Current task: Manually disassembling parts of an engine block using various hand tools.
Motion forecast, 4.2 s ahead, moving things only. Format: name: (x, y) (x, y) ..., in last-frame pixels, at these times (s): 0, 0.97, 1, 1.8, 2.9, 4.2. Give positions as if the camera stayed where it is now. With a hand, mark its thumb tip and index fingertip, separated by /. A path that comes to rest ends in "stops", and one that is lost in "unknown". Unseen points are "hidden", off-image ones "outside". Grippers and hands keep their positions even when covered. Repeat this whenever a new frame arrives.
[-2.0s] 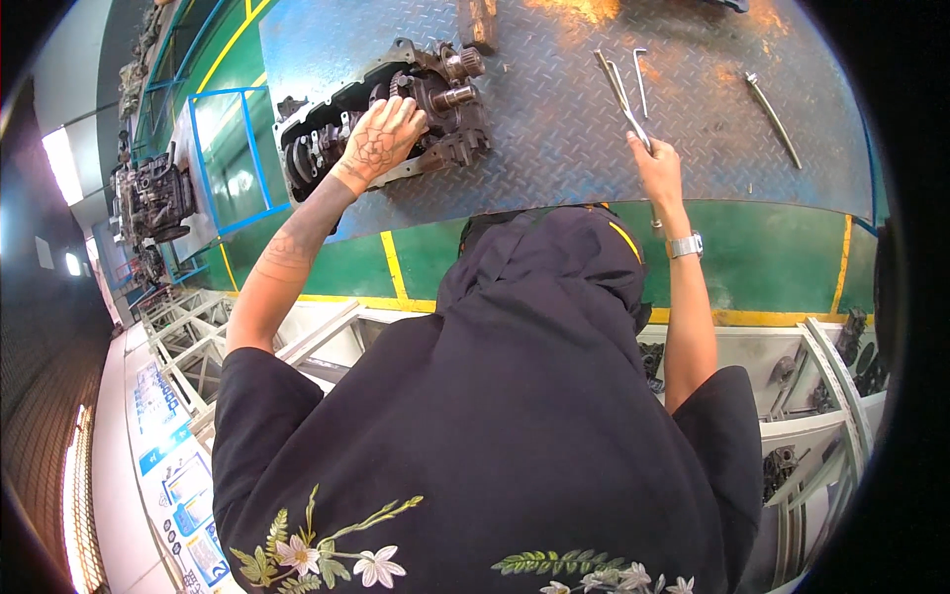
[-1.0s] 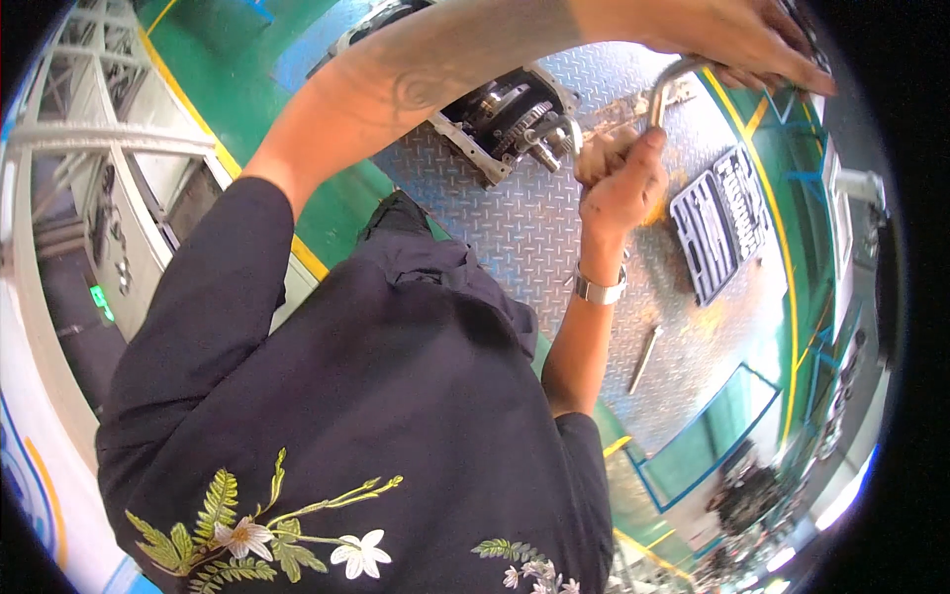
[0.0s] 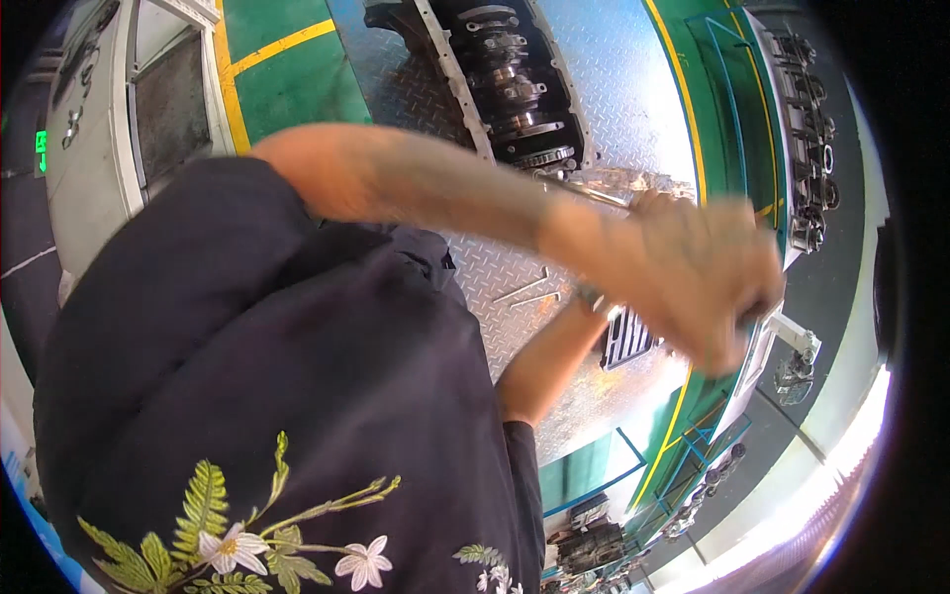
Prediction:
steel speed brace wrench: (623, 205) (657, 208) (668, 212) (605, 348) (476, 275) (478, 273)
left hand: (744, 321)/(738, 289) (720, 219)/(716, 210) (709, 163)/(706, 155) (548, 173)/(571, 171) (546, 158)/(580, 170) (386, 192)/(398, 176)
right hand: (701, 196)/(665, 202) (658, 169)/(643, 183) (665, 177)/(647, 197) (592, 331)/(568, 342) (485, 227)/(487, 233) (302, 381)/(297, 379)

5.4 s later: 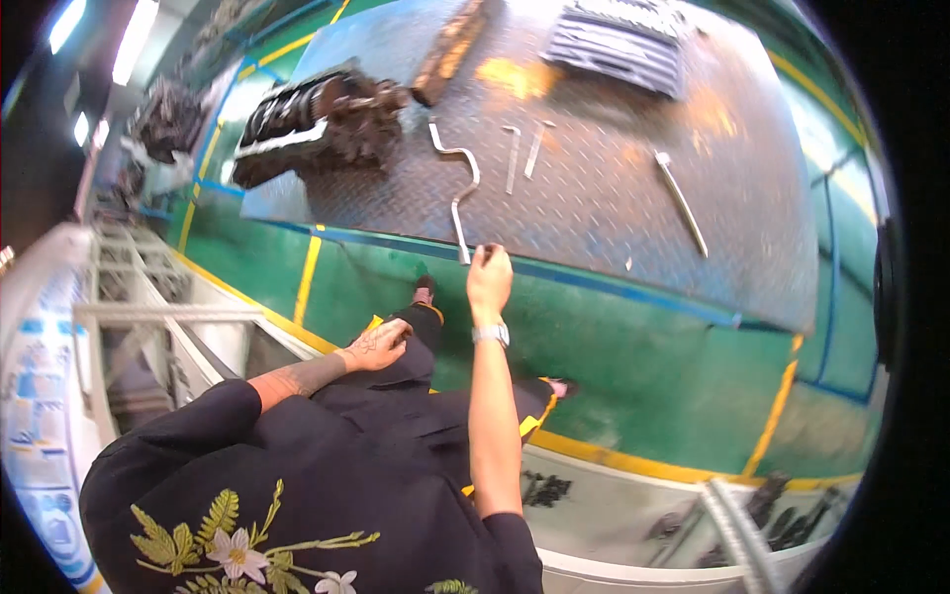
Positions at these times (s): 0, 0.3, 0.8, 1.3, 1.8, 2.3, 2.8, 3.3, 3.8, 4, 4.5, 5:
steel speed brace wrench: (472, 184) (500, 188) (345, 85) (237, 62) (244, 82) (266, 72) (269, 57) (273, 49) (283, 35) (263, 44) (270, 44) (251, 18)
engine block with crankshaft: (319, 131) (319, 131) (319, 131) (319, 131) (319, 131) (319, 131) (289, 124) (287, 125) (302, 125) (311, 126) (330, 133) (318, 125)
left hand: (404, 344)/(409, 330) (326, 278)/(333, 273) (323, 105)/(346, 125) (238, 54)/(251, 67) (262, 74)/(273, 83) (295, 32)/(296, 37) (249, 29)/(250, 27) (248, 39)/(239, 42) (257, 103)/(259, 102) (263, 122)/(271, 131) (289, 123)/(301, 139) (196, 68)/(200, 47)
right hand: (483, 250)/(490, 254) (467, 247)/(480, 254) (315, 221)/(339, 201) (118, 42)/(142, 55) (177, 25)/(193, 42) (181, 27)/(191, 39) (179, 23)/(189, 30) (183, 14)/(191, 16) (184, 8)/(191, 11) (172, 29)/(180, 30) (171, 24)/(191, 20) (208, 27)/(209, 13)

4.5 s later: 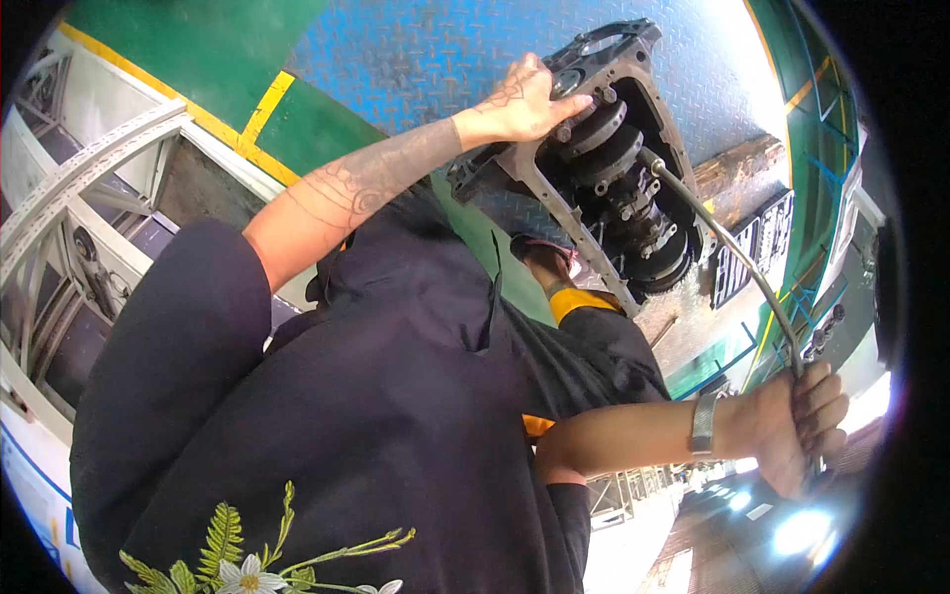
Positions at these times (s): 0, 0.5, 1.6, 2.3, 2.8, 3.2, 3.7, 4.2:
steel speed brace wrench: (760, 282) (829, 318) (757, 228) (747, 199) (735, 255) (779, 314) (824, 258) (756, 388)
left hand: (586, 110)/(544, 92) (801, 325)/(846, 311) (872, 255)/(840, 246) unknown

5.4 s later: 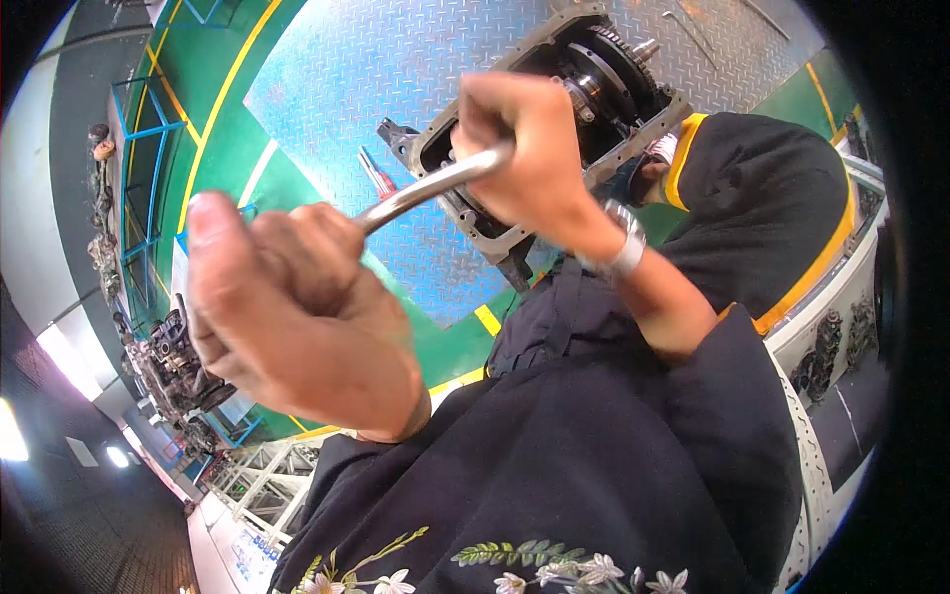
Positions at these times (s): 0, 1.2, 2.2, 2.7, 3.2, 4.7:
steel speed brace wrench: (478, 165) (437, 208) (339, 329) (450, 188) (375, 199) (351, 205)
left hand: (191, 225)/(270, 332) (178, 162)/(224, 220) (194, 251)/(219, 255) (348, 32)/(301, 178) (322, 152)/(283, 130) (174, 49)/(221, 18)
right hand: (460, 136)/(484, 138) (441, 218)/(452, 207) (330, 343)/(343, 330) (351, 246)/(371, 241) (364, 257)/(381, 237) (375, 264)/(388, 247)

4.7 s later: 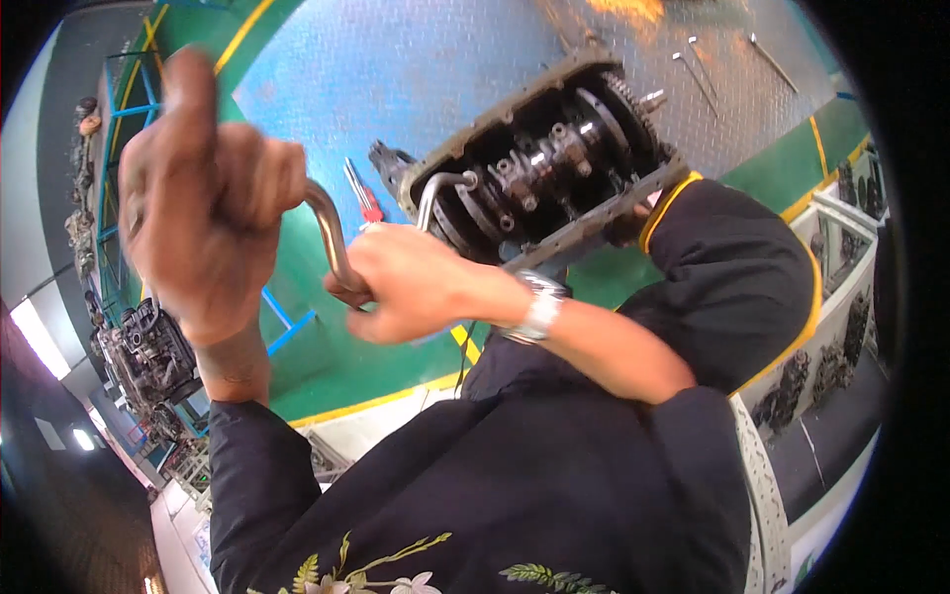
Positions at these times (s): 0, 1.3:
steel speed brace wrench: (350, 282) (402, 277)
left hand: (157, 108)/(214, 84) (206, 152)/(224, 238)
right hand: (363, 314)/(377, 298) (409, 284)/(422, 272)

